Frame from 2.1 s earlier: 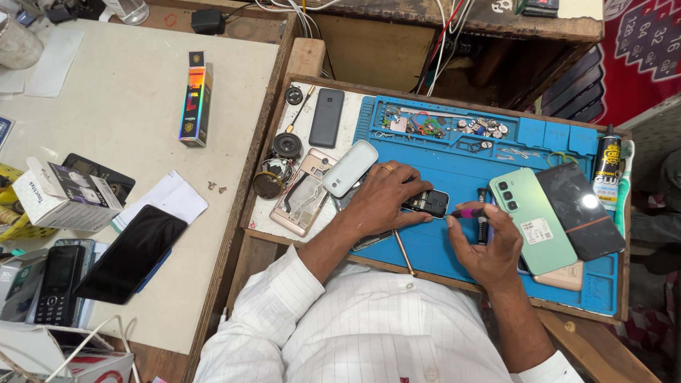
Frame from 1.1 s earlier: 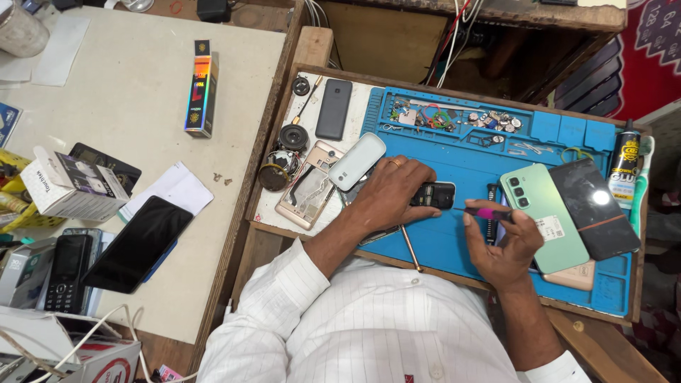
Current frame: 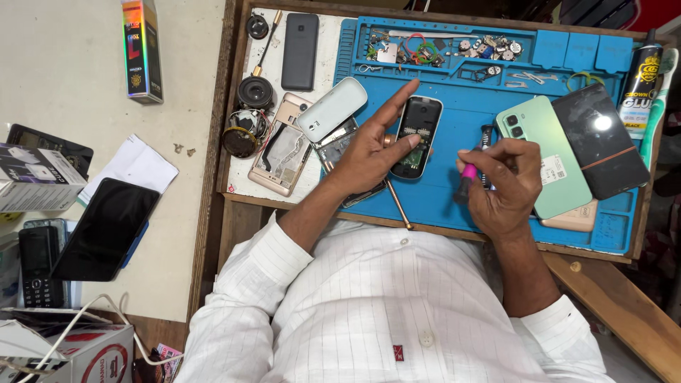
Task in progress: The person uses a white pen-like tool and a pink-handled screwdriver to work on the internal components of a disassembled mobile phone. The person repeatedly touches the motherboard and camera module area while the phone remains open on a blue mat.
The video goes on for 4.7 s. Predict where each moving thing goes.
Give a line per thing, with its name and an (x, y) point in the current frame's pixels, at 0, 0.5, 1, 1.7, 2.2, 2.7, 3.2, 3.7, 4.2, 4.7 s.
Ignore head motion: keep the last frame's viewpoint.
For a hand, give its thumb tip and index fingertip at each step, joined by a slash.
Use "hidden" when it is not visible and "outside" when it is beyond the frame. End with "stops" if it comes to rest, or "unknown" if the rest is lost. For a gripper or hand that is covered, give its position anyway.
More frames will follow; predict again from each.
small opened phone with exposed circuit board: (416, 137) (421, 142) (418, 116) (420, 105) (419, 106) (429, 122) (427, 126) (427, 132) (422, 145) (424, 150)
pink-handled screwdriver: (468, 173) (469, 173) (462, 168) (460, 169) (459, 163) (468, 161) (468, 159) (492, 153) (489, 147) (464, 158)
left hand: (418, 141)/(414, 81) (419, 138)/(420, 87) (426, 158)/(402, 71) (423, 155)/(396, 68) (427, 155)/(401, 68) (432, 173)/(414, 71) (440, 169)/(432, 116) (421, 159)/(420, 117) (401, 172)/(422, 112) (401, 176)/(424, 117)
right hand: (466, 162)/(466, 153) (451, 162)/(459, 153) (439, 162)/(451, 146) (438, 165)/(450, 148) (439, 161)/(449, 140) (445, 160)/(452, 141) (453, 155)/(456, 133) (473, 151)/(480, 133) (471, 155)/(543, 129) (448, 163)/(494, 138)

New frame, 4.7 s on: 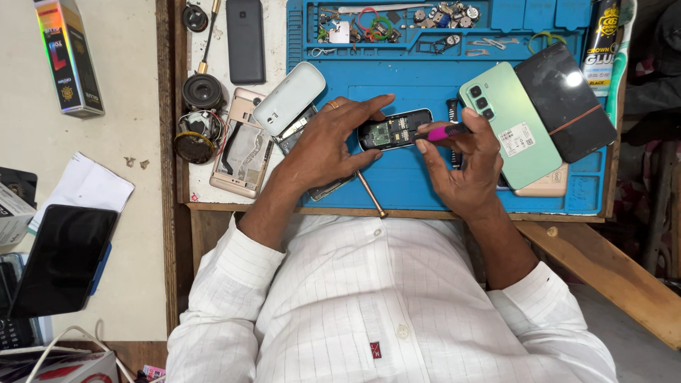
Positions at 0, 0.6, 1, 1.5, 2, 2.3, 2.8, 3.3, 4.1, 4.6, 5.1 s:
small opened phone with exposed circuit board: (396, 130) (400, 123) (399, 125) (387, 119) (387, 119) (387, 119) (388, 122) (392, 125) stops
pink-handled screwdriver: (437, 133) (427, 127) (424, 130) (414, 129) (413, 125) (419, 124) (410, 133) (414, 139) (410, 143) (416, 137) (419, 136)
left hand: (377, 158)/(392, 95) (381, 151)/(397, 90) (380, 152)/(395, 94) outside (479, 313)/(543, 316) (386, 149)/(404, 92) (369, 152)/(365, 105) (371, 154)/(372, 114) (374, 155)/(366, 113) stops
right hand: (423, 140)/(465, 110) (406, 133)/(441, 110) (409, 141)/(434, 112) (397, 138)/(428, 112) (397, 135)/(430, 108) (405, 132)/(439, 109) (394, 140)/(421, 122) (398, 144)/(425, 130) (398, 148)/(419, 133) (398, 144)/(427, 126) (401, 140)/(429, 125)

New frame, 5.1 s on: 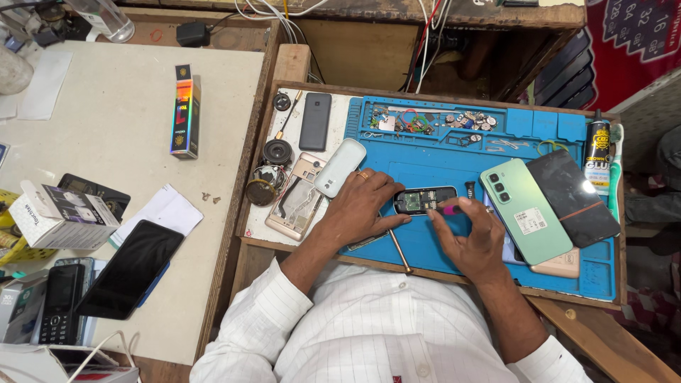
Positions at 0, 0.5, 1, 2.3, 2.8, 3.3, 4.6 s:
pink-handled screwdriver: (449, 210) (446, 211) (454, 202) (443, 208) (475, 203) (496, 199) (480, 202)
left hand: (407, 222)/(401, 190) (407, 221)/(401, 189) (407, 222)/(398, 191) (408, 223)/(398, 191) (402, 223)/(397, 191) (394, 225)/(393, 192) (407, 218)/(399, 186)
right hand: (432, 212)/(458, 200) (432, 214)/(457, 200) (437, 209)/(469, 190) (429, 216)/(458, 202) (456, 210)/(506, 193) (473, 206)/(530, 184) (458, 212)/(495, 195)

